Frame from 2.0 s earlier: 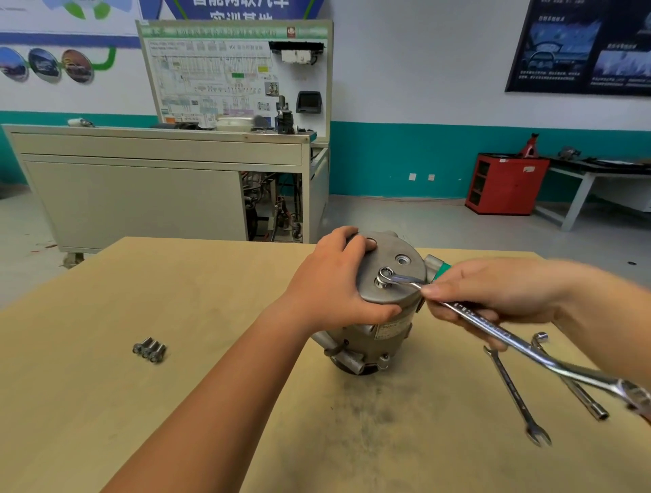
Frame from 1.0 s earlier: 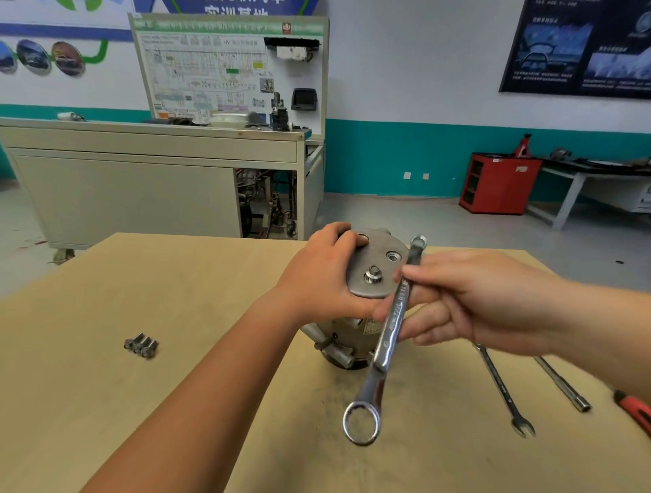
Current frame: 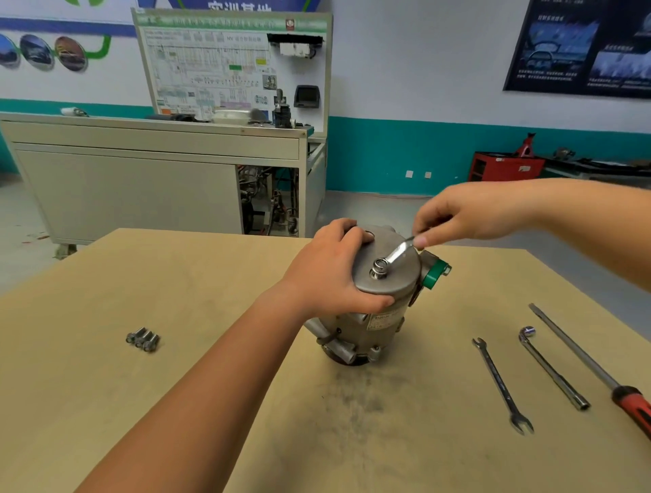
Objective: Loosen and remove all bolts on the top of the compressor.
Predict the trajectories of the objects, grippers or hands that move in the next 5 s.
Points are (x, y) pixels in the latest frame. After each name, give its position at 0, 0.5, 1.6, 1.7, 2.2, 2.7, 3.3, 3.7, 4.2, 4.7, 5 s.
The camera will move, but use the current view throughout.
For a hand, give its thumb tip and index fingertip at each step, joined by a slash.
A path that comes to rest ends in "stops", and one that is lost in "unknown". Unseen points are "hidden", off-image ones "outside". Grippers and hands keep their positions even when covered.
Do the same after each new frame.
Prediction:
long offset ring wrench: (409, 244) (414, 322) (411, 237) (412, 212) (393, 351) (419, 360) (444, 250) (400, 345) (489, 294) (434, 290) (388, 357)
right hand: (406, 244)/(413, 253) (398, 254)/(390, 272) (405, 236)/(400, 243) (413, 217)/(410, 231) (371, 278)/(369, 304) (374, 282)/(369, 309) (415, 219)/(411, 237) (377, 274)/(372, 297) (411, 270)/(433, 292) (418, 224)/(408, 239) (372, 278)/(360, 298)

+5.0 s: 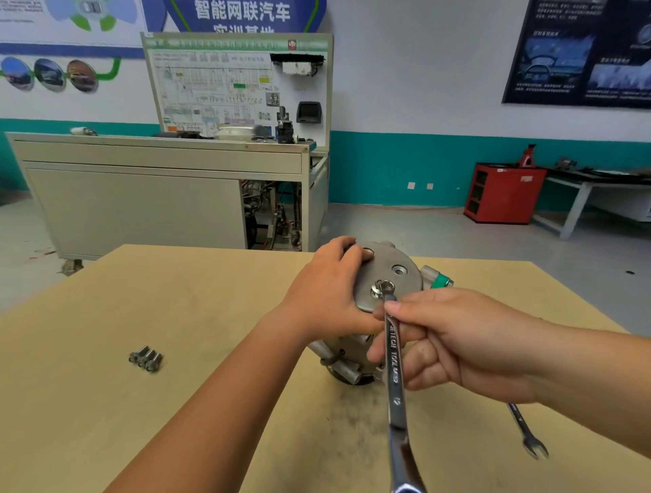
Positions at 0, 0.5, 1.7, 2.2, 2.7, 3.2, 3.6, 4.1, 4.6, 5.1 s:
long offset ring wrench: (395, 381) (467, 380) (409, 375) (498, 335) (488, 286) (497, 281) (571, 398) (515, 375) hidden hidden
short hex bolt: (379, 290) (378, 288) (378, 291) (379, 289) (380, 288) (380, 288) (380, 288) (380, 288) (355, 277) (340, 253)
left hand: (387, 317)/(372, 253) (399, 318)/(373, 250) (397, 318)/(371, 252) (393, 318)/(371, 251) (393, 318)/(373, 249) (394, 315)/(375, 246) (541, 410)/(529, 348) outside (338, 277)/(348, 256) (345, 284)/(345, 239)
right hand: (377, 299)/(365, 319) (388, 304)/(399, 336) (380, 297)/(375, 318) (408, 294)/(426, 322) (433, 282)/(432, 295) (446, 268)/(441, 289) (546, 372)/(532, 359) (516, 379)/(512, 350) (341, 282)/(334, 256) (332, 256)/(327, 242)

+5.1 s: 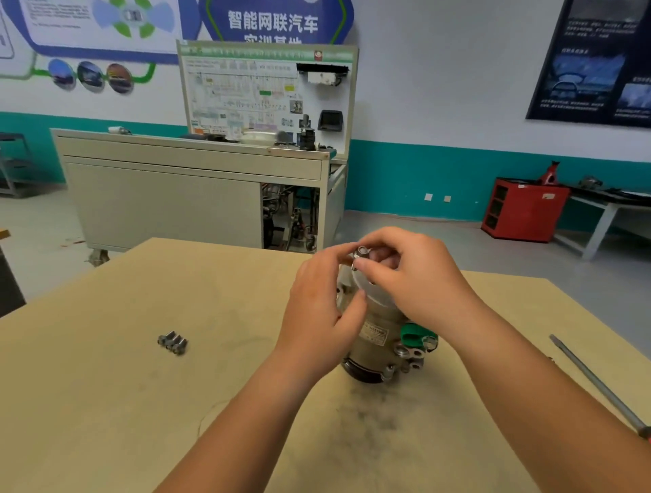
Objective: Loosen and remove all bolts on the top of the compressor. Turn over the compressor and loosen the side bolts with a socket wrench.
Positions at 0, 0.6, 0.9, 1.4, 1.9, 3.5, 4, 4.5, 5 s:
gray metal compressor: (378, 320) (400, 310) (400, 310) (400, 310) (393, 310) hidden hidden (412, 351) (389, 353)
short hex bolt: (361, 254) (191, 354) (192, 350) stops
left hand: (363, 282)/(366, 242) (189, 395)/(182, 355) (190, 394)/(183, 359) (238, 376)/(253, 338) (382, 330)/(424, 377) unknown
right hand: (353, 256)/(349, 243) (189, 354)/(190, 350) (189, 348)/(190, 343) (207, 320)/(200, 309) (370, 243)/(383, 265) unknown

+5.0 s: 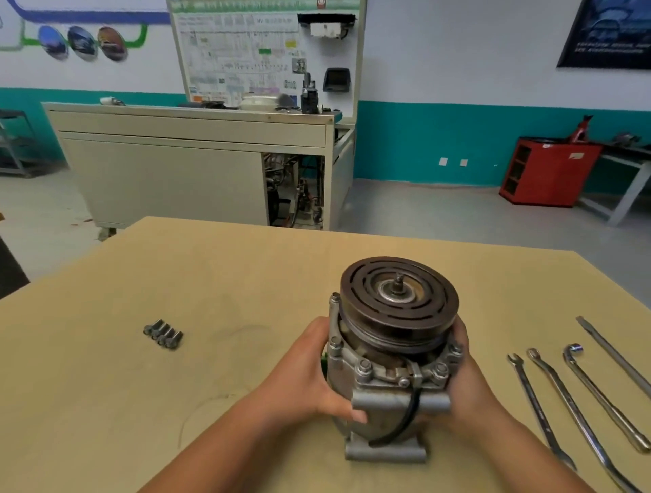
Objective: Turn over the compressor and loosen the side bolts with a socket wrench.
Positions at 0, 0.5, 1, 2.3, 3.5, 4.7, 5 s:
gray metal compressor: (391, 356) (390, 362) (379, 370) (373, 353) (366, 350) stops
L-shaped socket wrench: (604, 401) (604, 401) (604, 401) (604, 401) (604, 401) (511, 332) (294, 262)
left hand: (375, 413)/(360, 309) (307, 277)/(338, 287) (323, 251)/(376, 299) (392, 385)/(329, 271) (484, 485)/(494, 441) (493, 433)/(522, 397) (273, 295)/(282, 277)
right hand: (419, 334)/(417, 298) (417, 431)/(464, 329) (443, 355)/(453, 326) (386, 372)/(432, 310) (526, 375)/(520, 363) (487, 233)/(484, 270) (283, 183)/(284, 210)

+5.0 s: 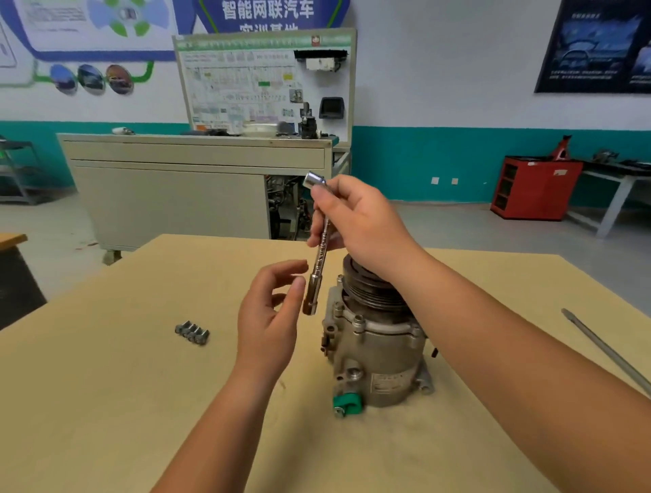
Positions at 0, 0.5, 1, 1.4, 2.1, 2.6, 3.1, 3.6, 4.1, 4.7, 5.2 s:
L-shaped socket wrench: (322, 247) (334, 239) (336, 244) (333, 256) (330, 264) (329, 257) (333, 245) (335, 250) (338, 245) stops
left hand: (303, 278)/(310, 263) (337, 281)/(339, 265) (339, 292)/(338, 277) (339, 302)/(342, 287) (342, 303)/(341, 299) (340, 307)/(342, 300) (341, 305)/(344, 297) (342, 307)/(344, 296) (332, 241)/(337, 222) (354, 259)/(349, 253) (339, 256)/(358, 256)
right hand: (313, 188)/(315, 207) (321, 189)/(323, 204) (321, 179)/(304, 189) (321, 182)/(304, 189) (319, 178)/(314, 184) (322, 177)/(302, 191) (323, 195)/(314, 209) (327, 225)/(345, 239) (332, 221)/(325, 221) (335, 220)/(343, 218) (335, 222)/(329, 225)

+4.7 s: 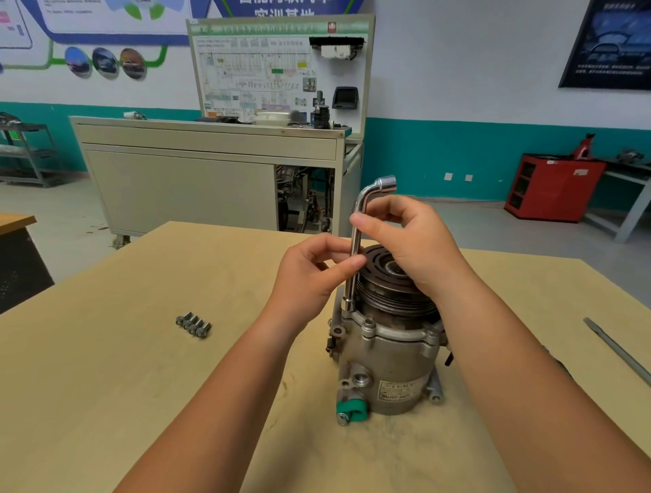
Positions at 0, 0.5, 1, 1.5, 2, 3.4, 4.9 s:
left hand: (368, 258)/(363, 252) (352, 254)/(372, 255) (363, 263)/(358, 257) (353, 252)/(367, 244) (367, 258)/(355, 249) (359, 260)/(354, 253) (348, 251)/(360, 247)
right hand: (349, 214)/(357, 213) (348, 217)/(341, 219) (339, 223)/(352, 221) (347, 215)/(339, 216) (340, 219)/(356, 218) (336, 219)/(351, 213) (337, 218)/(360, 223)

